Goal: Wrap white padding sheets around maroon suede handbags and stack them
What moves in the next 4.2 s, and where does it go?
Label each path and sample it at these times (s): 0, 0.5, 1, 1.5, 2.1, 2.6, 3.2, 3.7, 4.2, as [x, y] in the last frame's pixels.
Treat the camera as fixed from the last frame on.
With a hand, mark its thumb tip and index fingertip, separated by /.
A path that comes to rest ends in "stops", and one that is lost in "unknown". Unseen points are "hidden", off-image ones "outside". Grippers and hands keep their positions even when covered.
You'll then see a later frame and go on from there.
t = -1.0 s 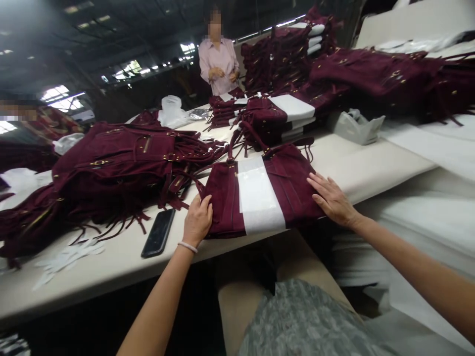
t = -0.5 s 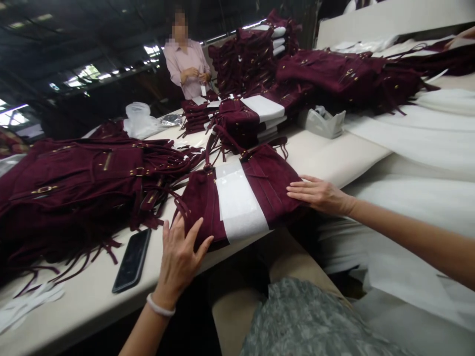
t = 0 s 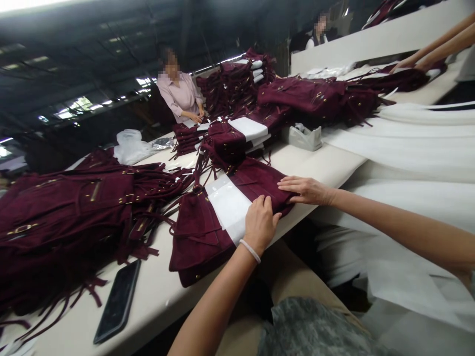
left hand: [278, 212]/[269, 196] [268, 206]/[269, 193] [274, 208]/[279, 193] [282, 209]/[285, 201] [278, 214]/[283, 201] [195, 246]/[186, 234] [183, 242]/[193, 251] [169, 243]/[185, 245] [181, 258]/[184, 263]
right hand: [288, 197]/[277, 189] [285, 191]/[279, 174] [288, 192]/[285, 190] [290, 171]/[284, 168] [283, 189]/[279, 180] [286, 198]/[279, 185] [287, 198]/[280, 186] [290, 200]/[280, 189] unknown

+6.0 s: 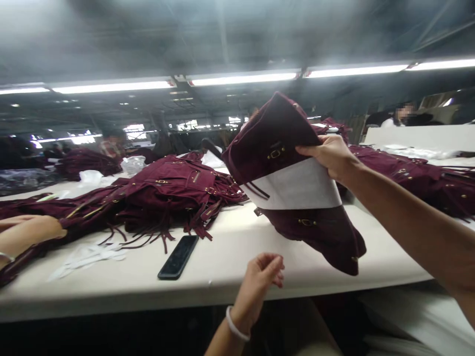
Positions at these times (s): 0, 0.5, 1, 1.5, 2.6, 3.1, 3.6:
maroon handbag wrapped in white padding: [306, 241] [318, 244] [293, 257] [287, 252] [281, 249] [288, 263] [283, 265]
left hand: [284, 257]/[285, 260] [261, 270]/[272, 267] [248, 243]/[245, 240] [248, 238]/[243, 224] [288, 278]/[279, 253] [286, 294]/[280, 263] [223, 283]/[214, 268]

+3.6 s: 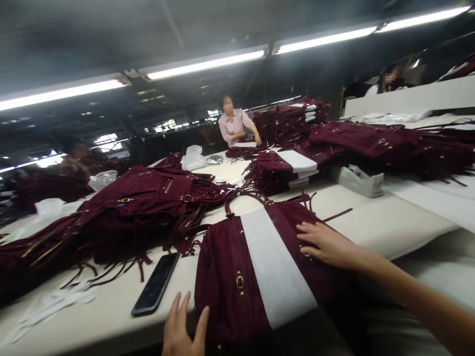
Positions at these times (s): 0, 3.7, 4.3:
maroon handbag wrapped in white padding: [273, 265] [288, 155] [288, 155]
left hand: [203, 309]/[193, 292] [267, 210]/[262, 208] [270, 208]/[270, 205]
right hand: [300, 250]/[294, 236] [306, 164]/[301, 171] [296, 168]/[295, 171]

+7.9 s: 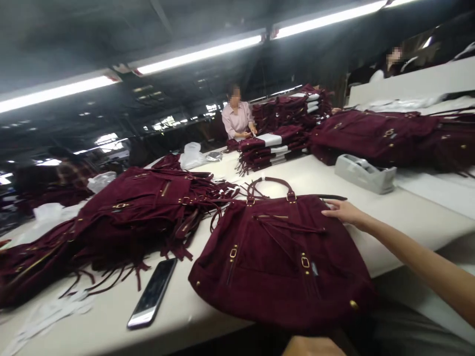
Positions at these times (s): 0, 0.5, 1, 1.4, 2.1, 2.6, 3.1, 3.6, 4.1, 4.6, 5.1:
maroon suede handbag with gold buckles: [278, 257] [272, 249] [270, 234] [273, 235] [281, 227] [286, 247] [290, 246] [278, 221] [274, 224] [287, 244] [276, 235]
right hand: [322, 211]/[321, 205] [339, 314]/[328, 296] [336, 261]/[324, 243] [333, 258]/[329, 246] [333, 227]/[322, 220] [341, 271]/[329, 251] [334, 256]/[350, 251] [301, 229]/[297, 221] [304, 236]/[300, 224] [329, 230]/[318, 225] [322, 233]/[312, 230]

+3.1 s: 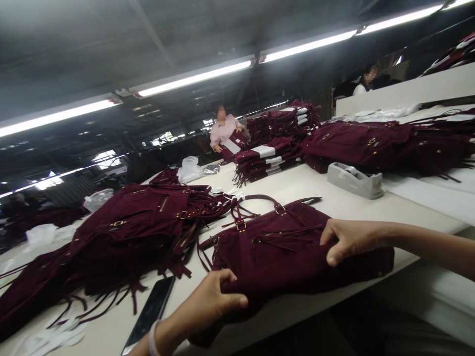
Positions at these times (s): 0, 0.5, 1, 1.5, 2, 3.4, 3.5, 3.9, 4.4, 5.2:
maroon suede handbag with gold buckles: [286, 257] [275, 232] [271, 236] [283, 254] [274, 246] [269, 226] [269, 226] [264, 221] [268, 229] [267, 226]
left hand: [250, 299]/[237, 292] [240, 254]/[239, 248] [255, 267]/[254, 258] [239, 263]/[245, 265] [235, 266]/[241, 254] [224, 253]/[237, 240] [224, 248]/[236, 234] [223, 255]/[239, 240] [244, 263]/[260, 249] [241, 265]/[261, 244]
right hand: [327, 264]/[344, 258] [298, 239]/[294, 231] [300, 246]/[297, 234] [321, 238]/[311, 234] [318, 242]/[308, 239] [309, 255]/[298, 234] [308, 252]/[298, 230] [323, 211]/[304, 210] [319, 234]/[299, 228] [289, 241]/[277, 239]

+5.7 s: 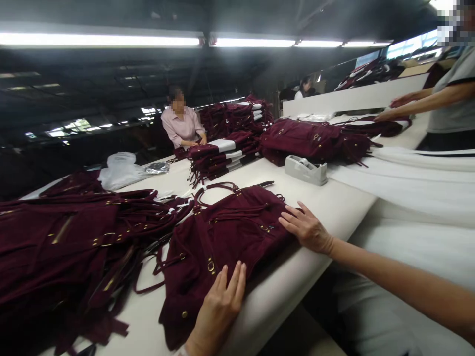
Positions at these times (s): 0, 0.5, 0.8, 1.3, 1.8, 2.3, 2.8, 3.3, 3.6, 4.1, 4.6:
maroon suede handbag with gold buckles: [230, 242] [229, 237] [237, 247] [238, 251] [233, 255] [233, 257] [239, 250] [237, 251] [239, 252] [231, 253] [232, 250]
left hand: [230, 291]/[247, 272] [234, 272]/[253, 244] [252, 294]/[271, 266] [249, 293]/[279, 270] [254, 290]/[280, 271] [259, 288]/[279, 269] [264, 287]/[279, 269] [263, 291]/[279, 272] [256, 290]/[279, 272] [255, 288]/[279, 273] [253, 288]/[278, 273]
right hand: [289, 230]/[274, 228] [294, 214]/[278, 213] [311, 234]/[288, 230] [273, 242]/[268, 218] [272, 216]/[281, 213] [267, 216]/[272, 212] [261, 195]/[266, 192] [281, 211]/[290, 214] [287, 204]/[292, 212] [290, 214]/[279, 203] [285, 221]/[280, 214]

